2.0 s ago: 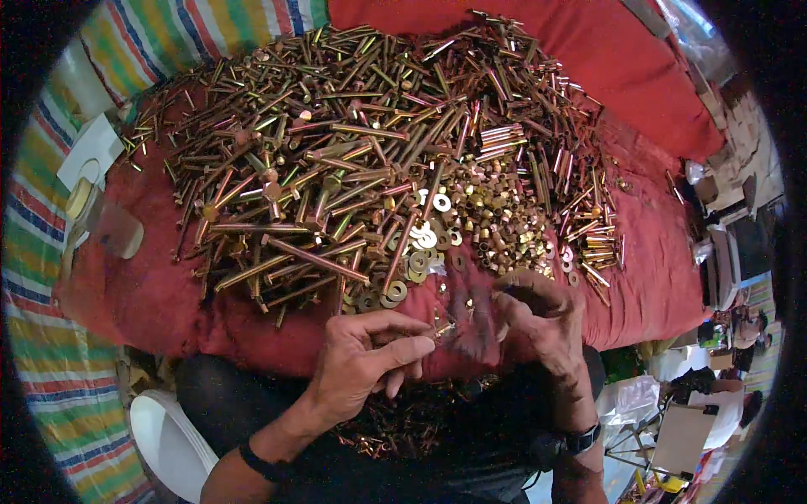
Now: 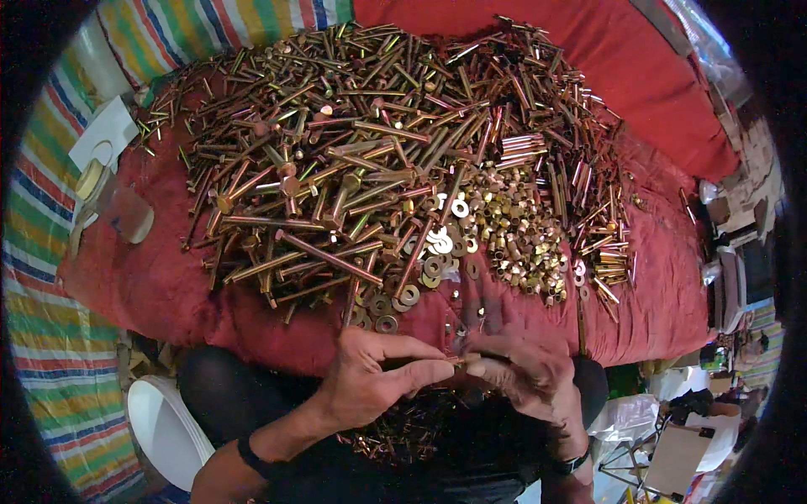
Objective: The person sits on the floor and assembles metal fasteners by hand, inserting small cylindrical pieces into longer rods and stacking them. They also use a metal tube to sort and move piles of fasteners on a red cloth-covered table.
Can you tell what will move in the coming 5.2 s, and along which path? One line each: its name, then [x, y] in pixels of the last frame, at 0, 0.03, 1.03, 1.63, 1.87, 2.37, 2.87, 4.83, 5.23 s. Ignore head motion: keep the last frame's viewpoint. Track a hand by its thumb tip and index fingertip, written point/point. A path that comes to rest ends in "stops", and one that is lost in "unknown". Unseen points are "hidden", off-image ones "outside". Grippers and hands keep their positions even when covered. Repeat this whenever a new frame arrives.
long brass-colored bolt: [412, 258] [412, 258] hidden hidden hidden hidden [452, 269] [456, 326] [446, 325]
left hand: [447, 369]/[448, 360] [448, 369]/[448, 360] [418, 308]/[428, 282] [417, 278]/[416, 246] [418, 272]/[415, 246] [427, 266]/[426, 253] [441, 291]/[435, 265] [449, 333]/[442, 325] [430, 324]/[435, 321]
right hand: [469, 374]/[473, 339] [468, 375]/[471, 341] [572, 215]/[580, 211] [552, 195]/[564, 179] [573, 187]/[574, 182] [473, 286]/[480, 261] [484, 280]/[481, 276] [578, 253]/[544, 277] [494, 285]/[507, 266]

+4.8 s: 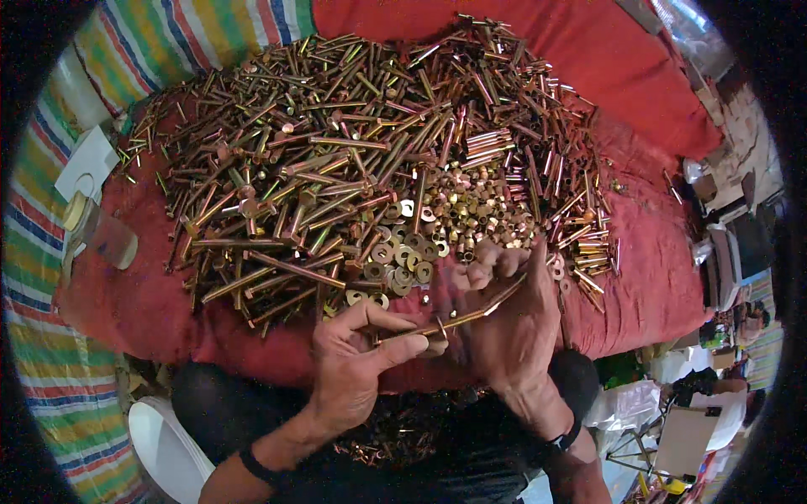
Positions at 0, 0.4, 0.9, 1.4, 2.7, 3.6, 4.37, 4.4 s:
long brass-colored bolt: [422, 331] [410, 332] [413, 349] [385, 345] [392, 360] [398, 359] stops
brass sleeve tube: [503, 297] [495, 290] [440, 340] [413, 331] [415, 353] [415, 352] [420, 356] [421, 355]
left hand: [419, 339]/[411, 331] [395, 331]/[402, 327] [423, 354]/[436, 337] [399, 344]/[408, 328] [401, 361]/[405, 357] [415, 364]/[410, 346] stops
right hand: [547, 247]/[511, 275] [458, 287]/[474, 267] [475, 293]/[481, 269] [472, 295]/[468, 261] [440, 364]/[441, 339] [444, 349]/[451, 331] [456, 334]/[456, 337] [459, 330]/[457, 337]

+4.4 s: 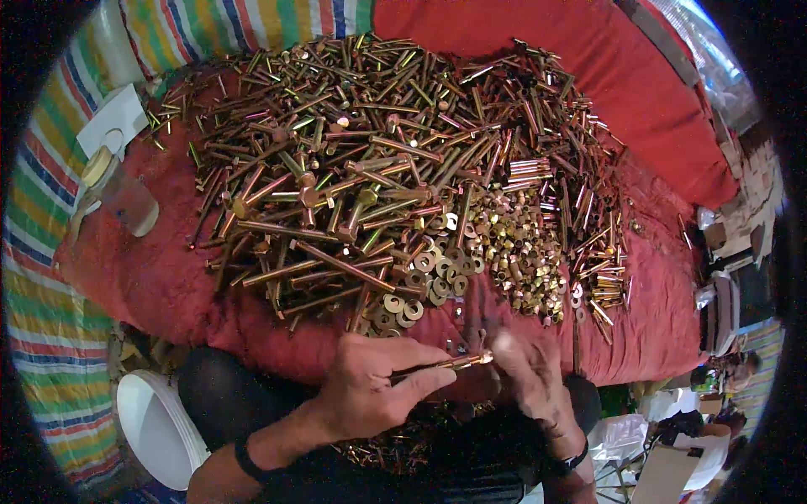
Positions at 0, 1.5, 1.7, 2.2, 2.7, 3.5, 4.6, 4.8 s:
long brass-colored bolt: [345, 266] [345, 266] [345, 266] hidden hidden [401, 338] [433, 349] [447, 357]
left hand: [447, 373]/[446, 359] [439, 368]/[438, 365] [439, 368]/[439, 365] [388, 322]/[401, 290] [371, 292]/[392, 271] [420, 329]/[429, 321] [450, 354]/[443, 343] [459, 368]/[447, 357]
right hand: [490, 344]/[483, 351] [467, 371]/[482, 343] [464, 377]/[479, 353] [572, 235]/[585, 226] [576, 216]/[583, 213] [475, 299]/[474, 282] [554, 268]/[517, 279] [552, 264]/[519, 275]

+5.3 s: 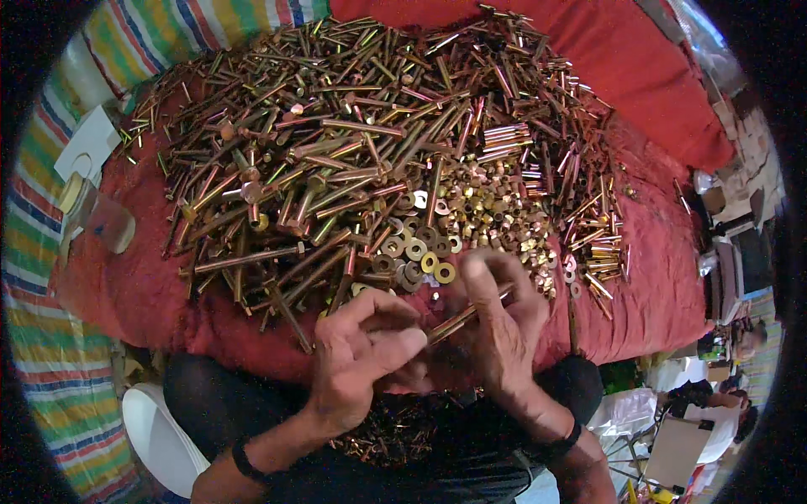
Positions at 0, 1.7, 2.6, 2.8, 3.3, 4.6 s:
long brass-colored bolt: [416, 345] [393, 352] [399, 356] [405, 358] [392, 356] [406, 416]
brass sleeve tube: [456, 321] [415, 341] [423, 352] [426, 352] [421, 352] hidden
small brass nut: hidden [442, 328] [452, 342] [457, 343] [446, 348] [438, 433]
left hand: [414, 337]/[419, 322] [399, 344]/[407, 349] [415, 359]/[415, 350] [420, 363]/[418, 349] [415, 358]/[421, 353] [419, 390]/[431, 362]
right hand: [461, 269]/[454, 268] [445, 345]/[442, 313] [446, 352]/[453, 328] [466, 328]/[467, 336] [444, 348]/[452, 327] [522, 265]/[525, 255]

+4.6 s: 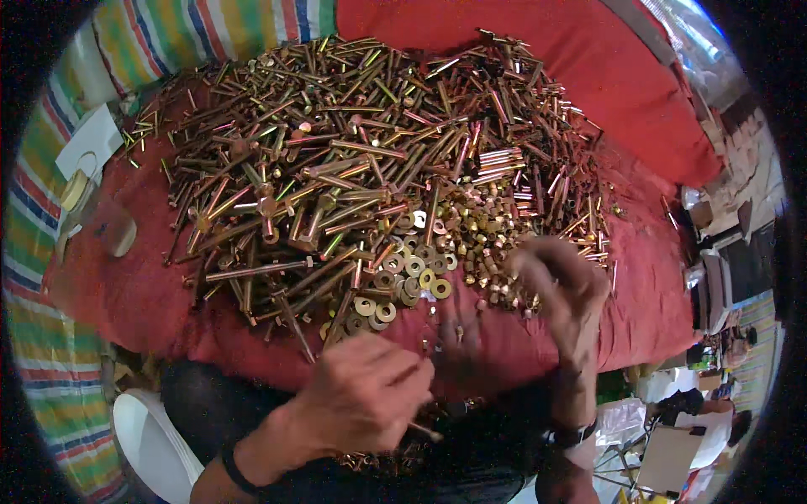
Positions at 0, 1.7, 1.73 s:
left hand: [418, 397]/[429, 370] [339, 281]/[357, 268] [353, 288]/[372, 272]
right hand: [514, 281]/[516, 272] [453, 297]/[451, 286] [455, 299]/[451, 287]

